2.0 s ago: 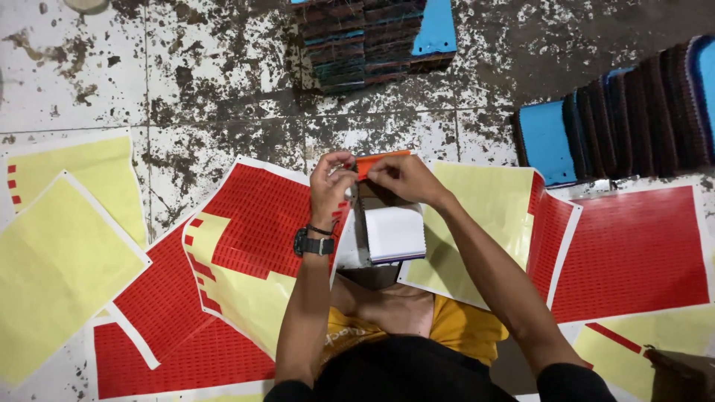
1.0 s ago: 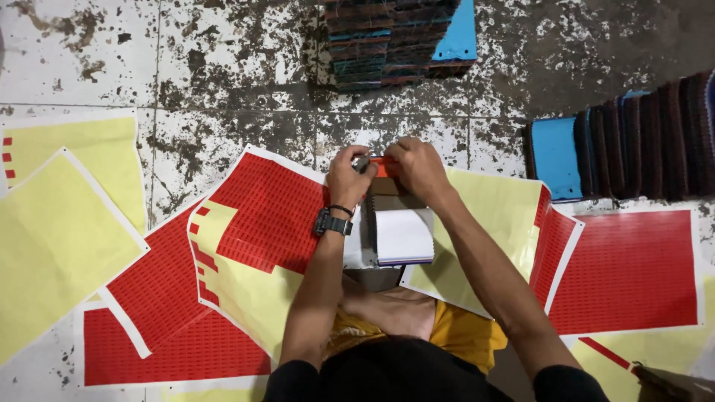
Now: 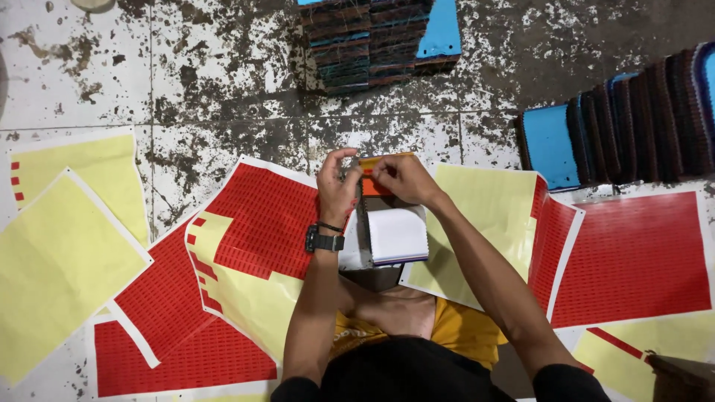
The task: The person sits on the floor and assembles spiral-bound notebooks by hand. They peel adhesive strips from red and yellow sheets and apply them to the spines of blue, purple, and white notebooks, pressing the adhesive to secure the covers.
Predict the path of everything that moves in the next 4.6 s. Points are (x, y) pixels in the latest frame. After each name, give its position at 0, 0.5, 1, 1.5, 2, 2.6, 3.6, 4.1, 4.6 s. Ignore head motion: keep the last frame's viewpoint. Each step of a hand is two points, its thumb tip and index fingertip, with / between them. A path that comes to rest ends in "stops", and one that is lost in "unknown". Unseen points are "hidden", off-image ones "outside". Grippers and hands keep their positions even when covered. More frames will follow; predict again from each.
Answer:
small red sticker: hidden hidden hidden hidden (364, 186) (369, 167) hidden hidden hidden
small red sticker: hidden hidden hidden hidden hidden hidden hidden (366, 184) (368, 165)
left hand: (357, 167)/(354, 150) (369, 168)/(362, 156) (354, 165)/(350, 156) (341, 151)/(354, 144) (361, 144)/(373, 142) (357, 172)/(357, 156) (343, 156)/(347, 147) (347, 147)/(348, 139) (367, 171)/(358, 156)
right hand: (374, 178)/(372, 176) (376, 170)/(378, 171) (372, 164)/(380, 165) (378, 181)/(372, 171) (370, 187)/(366, 187) (374, 169)/(372, 171) (383, 200)/(381, 189) (374, 186)/(371, 185) (374, 168)/(373, 171)

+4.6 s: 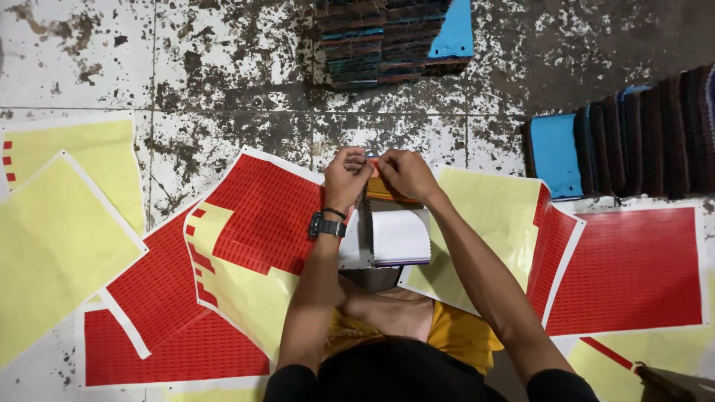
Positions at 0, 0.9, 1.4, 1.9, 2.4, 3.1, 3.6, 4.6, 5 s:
small red sticker: hidden hidden (378, 186) (376, 164) (379, 164) hidden hidden hidden hidden
left hand: (372, 169)/(363, 153) (345, 146)/(348, 141) (370, 132)/(376, 129) (365, 172)/(365, 151) (373, 169)/(364, 152) (363, 130)/(383, 123) (351, 139)/(351, 133) (368, 168)/(363, 152) (364, 170)/(379, 168)
right hand: (379, 166)/(377, 168) (392, 198)/(391, 191) (386, 191)/(381, 187) (386, 169)/(385, 170) (392, 163)/(392, 159) (384, 191)/(378, 188) (389, 179)/(386, 177) (391, 167)/(395, 166) (395, 206)/(387, 183)

